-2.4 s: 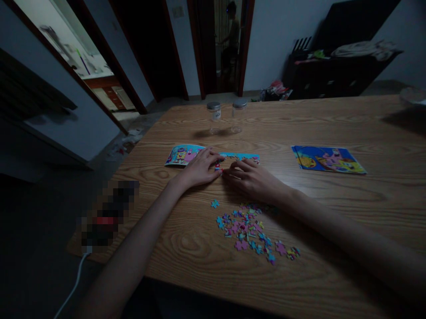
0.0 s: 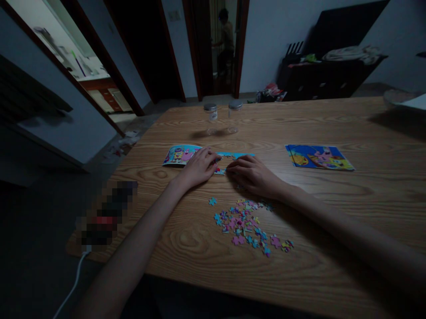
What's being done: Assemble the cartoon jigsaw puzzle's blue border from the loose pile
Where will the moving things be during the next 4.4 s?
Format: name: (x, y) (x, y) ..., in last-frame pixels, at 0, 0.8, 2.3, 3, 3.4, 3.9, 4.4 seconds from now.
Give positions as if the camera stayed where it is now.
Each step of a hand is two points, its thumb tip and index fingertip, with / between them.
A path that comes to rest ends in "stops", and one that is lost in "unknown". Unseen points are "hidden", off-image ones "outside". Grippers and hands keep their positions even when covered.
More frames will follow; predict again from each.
left hand: (215, 165)/(222, 159) (222, 174)/(225, 161) (208, 161)/(213, 168) (212, 165)/(222, 165) (215, 168)/(229, 164) (216, 168)/(230, 166) (217, 170)/(231, 166)
right hand: (234, 177)/(224, 174) (233, 177)/(224, 172) (275, 194)/(277, 202) (275, 195)/(274, 203) stops

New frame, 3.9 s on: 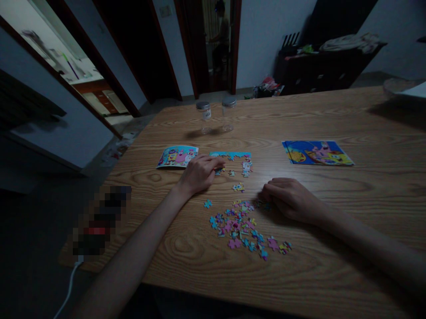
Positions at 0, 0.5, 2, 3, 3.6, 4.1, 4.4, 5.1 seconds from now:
left hand: (211, 169)/(224, 166) (212, 171)/(226, 167) (218, 175)/(227, 168) (219, 173)/(226, 170) (219, 173)/(225, 168) (224, 175)/(225, 167) stops

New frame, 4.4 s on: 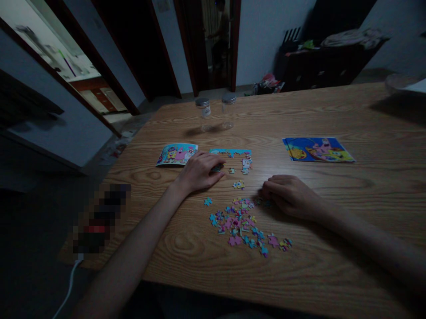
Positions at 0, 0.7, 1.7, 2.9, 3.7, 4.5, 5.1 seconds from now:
left hand: (223, 173)/(225, 165) (223, 173)/(226, 165) (228, 181)/(229, 186) (223, 177)/(225, 183) (223, 176)/(225, 182) (224, 176)/(226, 182) (217, 167)/(219, 173)
right hand: (271, 193)/(269, 200) (271, 193)/(268, 200) (276, 208)/(274, 203) (274, 239)/(268, 236) (252, 257)/(256, 245) (246, 239)/(249, 237) (245, 235)/(242, 232)

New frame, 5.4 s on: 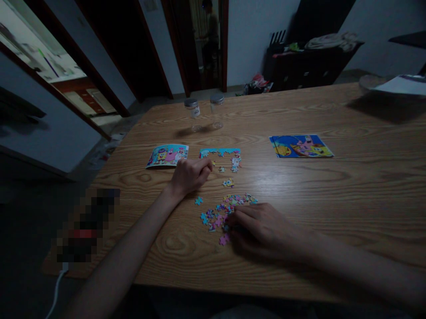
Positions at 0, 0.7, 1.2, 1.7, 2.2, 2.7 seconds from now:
blue edge puzzle piece: (230, 213) (240, 192) (209, 164) (208, 168) stops
left hand: (206, 166)/(209, 172) (202, 159)/(208, 161) (203, 165)/(214, 158) (204, 166)/(215, 161) stops
right hand: (235, 233)/(233, 229) (243, 192)/(243, 195) (215, 165)/(212, 165) (217, 169)/(212, 168) (221, 181)/(208, 175) (220, 182)/(208, 175)

